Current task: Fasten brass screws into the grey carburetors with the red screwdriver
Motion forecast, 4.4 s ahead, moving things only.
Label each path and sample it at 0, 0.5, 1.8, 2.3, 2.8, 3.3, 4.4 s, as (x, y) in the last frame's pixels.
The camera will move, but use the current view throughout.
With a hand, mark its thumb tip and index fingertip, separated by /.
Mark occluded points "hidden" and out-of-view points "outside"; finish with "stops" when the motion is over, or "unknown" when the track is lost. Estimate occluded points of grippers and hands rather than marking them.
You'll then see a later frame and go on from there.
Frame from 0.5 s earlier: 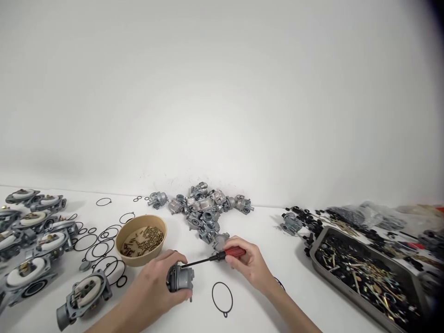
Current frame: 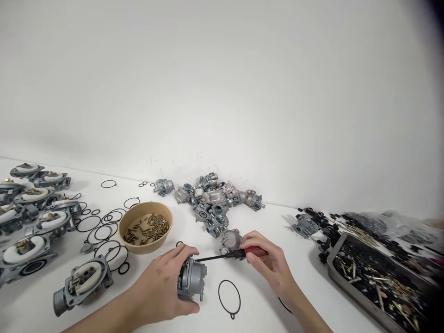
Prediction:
left hand: (192, 309)/(199, 260) (183, 300)/(193, 250) (185, 293)/(193, 256) stops
right hand: (247, 250)/(241, 250) (248, 245)/(238, 255) (238, 266)/(236, 258) (243, 254)/(234, 250) (242, 251)/(236, 252) stops

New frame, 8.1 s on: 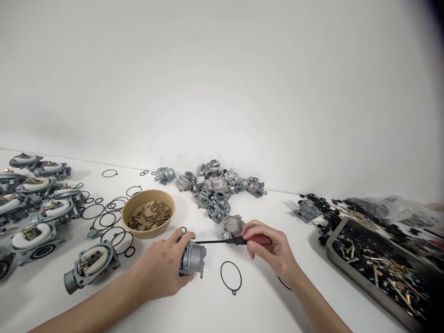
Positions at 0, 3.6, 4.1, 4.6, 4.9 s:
red-handled screwdriver: (237, 240) (215, 254) stops

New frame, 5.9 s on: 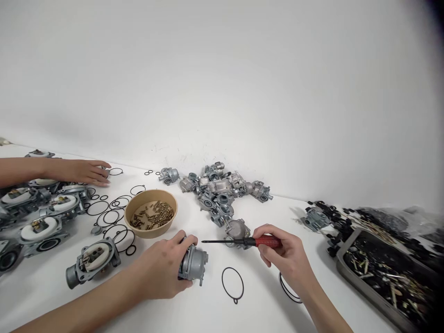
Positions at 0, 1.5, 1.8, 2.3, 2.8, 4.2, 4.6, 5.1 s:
red-handled screwdriver: (246, 241) (239, 244) (239, 243) (239, 243) (237, 245) (238, 246) stops
right hand: (260, 244)/(256, 240) (250, 242)/(248, 241) (249, 241)/(246, 240) (252, 244)/(247, 240) (247, 246)/(243, 243) (249, 246)/(245, 244) stops

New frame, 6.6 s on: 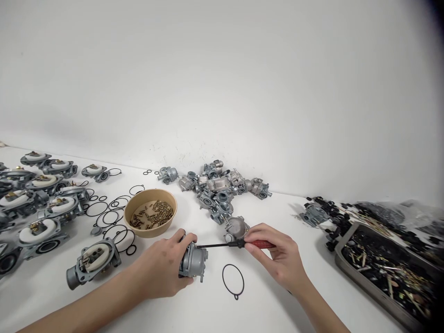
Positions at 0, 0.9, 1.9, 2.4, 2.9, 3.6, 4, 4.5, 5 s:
right hand: (249, 243)/(245, 243) (250, 242)/(246, 241) (251, 242)/(247, 242) (251, 241)/(248, 242) (249, 242)/(246, 242) (249, 243)/(245, 241) (249, 242)/(245, 241) (250, 243)/(246, 238) (240, 251)/(236, 250)

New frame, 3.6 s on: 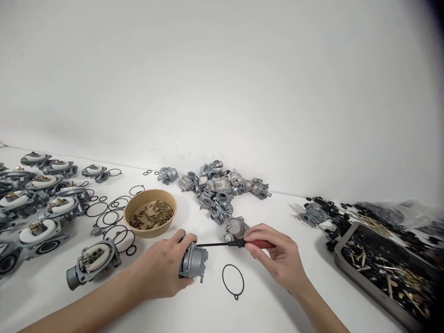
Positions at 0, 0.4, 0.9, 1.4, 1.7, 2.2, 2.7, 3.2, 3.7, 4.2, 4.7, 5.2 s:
red-handled screwdriver: (237, 243) (237, 243) (238, 242) (235, 251) (235, 251) (238, 251) (244, 247) (241, 249) (240, 253) (240, 254) (237, 254) (237, 249)
left hand: (188, 278)/(195, 246) (188, 278)/(195, 246) (189, 278)/(195, 246) (187, 277)/(195, 246) (187, 278)/(195, 246) (188, 278)/(195, 246) (188, 277)/(195, 245) (187, 277)/(195, 246) (188, 277)/(195, 246) (187, 278)/(195, 246) (189, 281)/(195, 245) (192, 290)/(196, 234)
right hand: (249, 243)/(244, 242) (248, 243)/(244, 241) (250, 243)/(245, 238) (240, 252)/(235, 250) (241, 252)/(238, 253) (249, 250)/(255, 261) (250, 248)/(261, 258) (234, 251)/(257, 259) (233, 254)/(256, 262) (232, 256)/(253, 265) (238, 258)/(242, 265) (243, 248)/(241, 249)

